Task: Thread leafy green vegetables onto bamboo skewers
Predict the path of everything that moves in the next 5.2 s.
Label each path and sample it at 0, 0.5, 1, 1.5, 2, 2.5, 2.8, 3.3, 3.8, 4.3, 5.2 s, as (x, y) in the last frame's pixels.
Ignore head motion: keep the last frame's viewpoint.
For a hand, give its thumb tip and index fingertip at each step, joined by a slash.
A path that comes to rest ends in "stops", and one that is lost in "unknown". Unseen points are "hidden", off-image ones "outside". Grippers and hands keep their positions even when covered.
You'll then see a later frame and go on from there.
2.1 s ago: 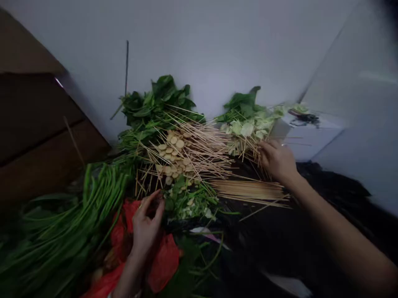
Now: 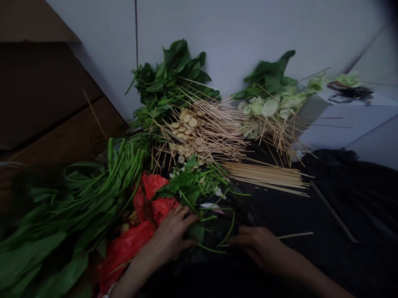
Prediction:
bamboo skewer: (266, 239) (266, 241) (266, 241) (265, 242) (289, 211) (256, 185) (255, 187) (254, 191) (245, 196) (242, 199) (243, 200)
straight green stem: (210, 249) (210, 249) (210, 249) (210, 249) (210, 249) (210, 249) (215, 248) (212, 243) (199, 204) (198, 207) (199, 201)
leafy green sprig: (197, 231) (196, 232) (186, 190) stops
left hand: (195, 239)/(200, 221) (196, 240)/(201, 217) (187, 192)/(191, 181) (220, 207)/(222, 207) (175, 186)/(176, 181) (211, 222)/(219, 223) (212, 245)/(216, 251) (214, 236)/(213, 241) (195, 197)/(196, 193) (200, 196)/(201, 192) (200, 197)/(199, 193)
right hand: (244, 247)/(224, 247) (242, 246)/(225, 246) (241, 245)/(224, 244) (240, 244)/(224, 242) (251, 206)/(237, 201) (231, 182)/(223, 178) (229, 184)/(222, 180) (228, 187)/(220, 183) (227, 197)/(215, 188) (222, 201)/(210, 193) (222, 200)/(210, 193)

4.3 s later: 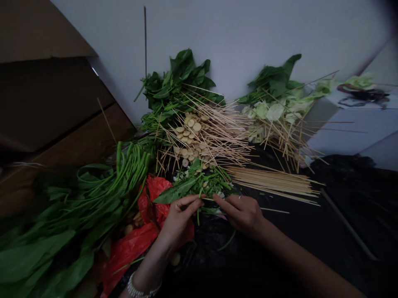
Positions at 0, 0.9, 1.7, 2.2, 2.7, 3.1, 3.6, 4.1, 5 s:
bamboo skewer: (245, 205) (246, 206) (244, 210) (260, 198) (260, 198) (250, 200) (248, 204) stops
straight green stem: (198, 212) (200, 205) (210, 203) (223, 180) (223, 180) (216, 187) (218, 208) (217, 199) (213, 202)
curved green stem: (231, 239) (231, 239) (231, 239) (236, 224) (231, 223) (201, 194) (204, 196) (205, 197) (208, 208)
leafy green sprig: (187, 195) (187, 195) (187, 195) (187, 195) (187, 195) hidden hidden hidden (194, 178)
left hand: (202, 200)/(203, 196) (203, 201)/(202, 197) (211, 205)/(212, 202) (239, 235)/(234, 233) (228, 230)/(230, 228) (199, 193)/(199, 189) (202, 194)/(201, 192) (204, 196)/(203, 194) (197, 181)/(199, 178)
right hand: (225, 206)/(213, 197) (225, 205)/(213, 198) (223, 207)/(215, 204) (235, 187)/(233, 185) (235, 187)/(233, 184) (234, 197)/(223, 190) (230, 200)/(219, 192) (228, 202)/(218, 194) (227, 203)/(218, 195)

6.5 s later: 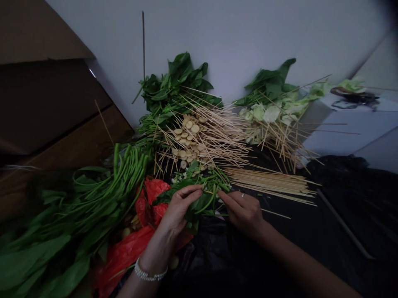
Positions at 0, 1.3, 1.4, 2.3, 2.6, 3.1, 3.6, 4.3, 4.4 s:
bamboo skewer: (246, 204) (244, 203) (249, 199) (248, 200) (251, 199) (270, 190) stops
straight green stem: (213, 201) (214, 201) (224, 195) (219, 194) (221, 192) (241, 172) (239, 173) (236, 174) (235, 173)
curved green stem: (207, 205) (210, 206) (219, 205) (214, 201) (217, 198) (235, 173) (233, 174) (230, 177) (230, 176)
leafy green sprig: (198, 204) (197, 210) (194, 212) (194, 211) (193, 212) (201, 204) (193, 209) stops
leafy green sprig: hidden hidden (181, 189) (178, 185) (177, 190) (173, 181) (175, 182) (181, 190) (184, 192)
left hand: (204, 192)/(202, 186) (202, 192)/(201, 189) (188, 179)/(189, 177) (181, 175)/(180, 175) (179, 176)/(178, 175) (197, 197)/(197, 197) (177, 189)/(180, 186) (179, 196)/(187, 196) (181, 204)/(189, 205)
right hand: (229, 200)/(218, 193) (231, 200)/(219, 194) (237, 193)/(227, 187) (234, 196)/(224, 190) (235, 193)/(226, 188) (253, 175)/(249, 169) (251, 175)/(247, 170) (248, 176)/(245, 171) (248, 177)/(245, 172)

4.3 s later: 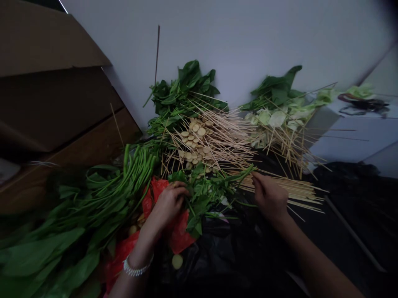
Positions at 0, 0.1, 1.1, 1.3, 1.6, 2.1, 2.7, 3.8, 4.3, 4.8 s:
bamboo skewer: (274, 196) (274, 196) (252, 198) (248, 202) (249, 205) (249, 206) (249, 208) (249, 212) (249, 211) (270, 191)
leafy green sprig: (198, 209) (199, 209) (200, 215) (198, 219) (199, 220) (200, 219) (201, 220) (212, 215) (212, 217) (237, 198)
leafy green sprig: (187, 190) (189, 193) (200, 196) (204, 202) (205, 203) (207, 204) (207, 205) (214, 206) (217, 207) (242, 194)
left hand: (185, 196)/(193, 197) (186, 204)/(194, 205) (196, 187)/(200, 182) (201, 191)/(199, 184) (206, 193)/(205, 189) (207, 194)/(205, 190) (208, 195)/(204, 191) (215, 199)/(212, 196) (218, 201)/(219, 197) (184, 188)/(179, 173)
right hand: (254, 179)/(251, 174) (253, 179)/(250, 174) (244, 196)/(236, 189) (238, 203)/(226, 194) (235, 203)/(223, 195) (233, 204)/(221, 196) (234, 204)/(222, 196) (226, 205)/(221, 203) (230, 204)/(225, 205) (259, 184)/(254, 183)

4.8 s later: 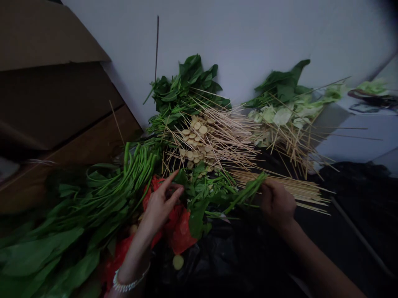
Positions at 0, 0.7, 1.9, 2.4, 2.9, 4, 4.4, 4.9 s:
bamboo skewer: (275, 193) (277, 196) (272, 198) (271, 197) (268, 199) (258, 204) (255, 204) (256, 206)
leafy green sprig: (239, 199) (239, 203) (236, 200) (236, 200) (233, 200) (225, 206) (223, 207) (222, 207)
leafy green sprig: (246, 195) (220, 213) (220, 209) (220, 208) (218, 209) (215, 216) (214, 217) (206, 218)
broad green leaf: hidden hidden (190, 188) (190, 188) (191, 190) (196, 210) (193, 221) (184, 199)
left hand: (185, 188)/(180, 172) (205, 207)/(207, 204) (181, 188)/(185, 187) (172, 192)/(174, 189) (183, 190)/(187, 184) (195, 193)/(198, 187) (199, 198)/(193, 176) (185, 186)/(182, 186)
right hand: (263, 185)/(258, 184) (265, 188)/(260, 190) (261, 189)/(256, 190) (258, 190)/(254, 190) (256, 190)/(251, 192) (247, 198)/(241, 199) (245, 199)/(240, 202) (245, 200)/(242, 207)

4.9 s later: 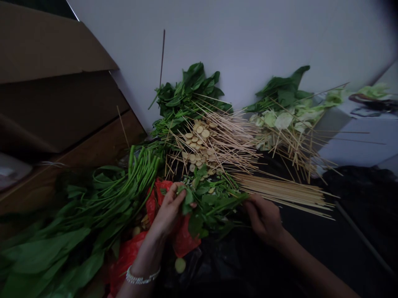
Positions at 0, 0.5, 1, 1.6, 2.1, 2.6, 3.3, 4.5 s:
bamboo skewer: (257, 209) (259, 212) (249, 214) (247, 214) (247, 218) (240, 207) (240, 209) (245, 214)
leafy green sprig: (224, 209) (225, 217) (214, 219) (214, 217) (215, 218) (221, 216) stops
broad green leaf: (187, 200) (172, 187) (195, 197) (204, 204) (209, 209) (206, 217) (204, 219) (210, 208)
left hand: (188, 189)/(185, 189) (175, 186)/(179, 179) (201, 195)/(201, 198) (204, 199)/(199, 197) (211, 205)/(209, 202) (188, 189)/(191, 188) (193, 190)/(193, 190) (206, 198)/(205, 198)
right hand: (247, 203)/(244, 210) (248, 208)/(246, 216) (231, 211)/(222, 211) (230, 210)/(221, 206) (229, 210)/(222, 209) (233, 209)/(230, 213) (231, 212)/(228, 215) (230, 207)/(226, 210)

